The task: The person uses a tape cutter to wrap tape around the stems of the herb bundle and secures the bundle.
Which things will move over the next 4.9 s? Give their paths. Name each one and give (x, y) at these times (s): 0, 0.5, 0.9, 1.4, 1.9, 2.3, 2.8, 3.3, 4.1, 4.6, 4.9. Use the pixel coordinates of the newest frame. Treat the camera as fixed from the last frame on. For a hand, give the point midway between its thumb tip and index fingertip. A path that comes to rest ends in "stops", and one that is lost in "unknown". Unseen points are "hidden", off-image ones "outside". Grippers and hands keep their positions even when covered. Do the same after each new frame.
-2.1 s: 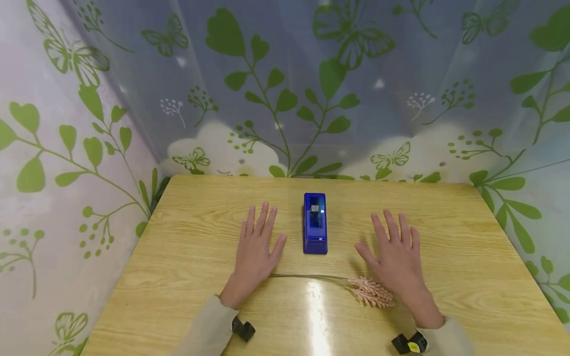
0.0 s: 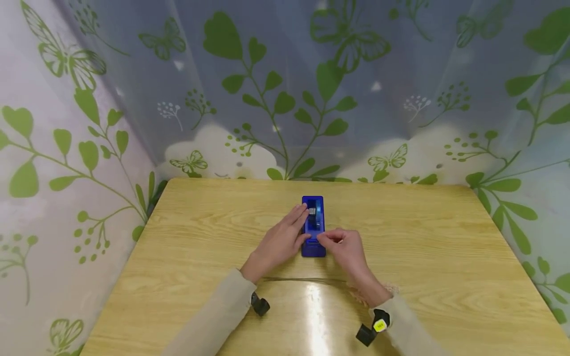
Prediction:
pink dried herb bundle: (331, 282) (331, 282) (331, 282) (331, 282) (331, 282) (331, 282) (334, 282) (335, 280) (347, 288) stops
clear tape strip: (318, 232) (318, 233) (319, 239) (320, 246) (320, 257) (320, 263) stops
left hand: (308, 219) (308, 220) (309, 220) (308, 220) (308, 220) (308, 220) (300, 271) (301, 273) (318, 286) stops
right hand: (317, 233) (316, 237) (317, 247) (318, 258) (318, 272) (319, 281) (318, 282) stops

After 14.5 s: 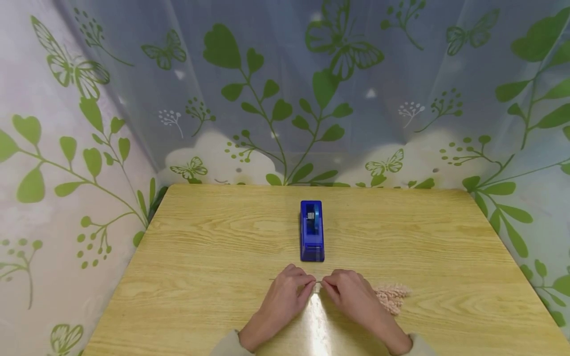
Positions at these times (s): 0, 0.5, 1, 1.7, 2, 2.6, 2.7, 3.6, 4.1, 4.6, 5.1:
right hand: (324, 285) (321, 279) stops

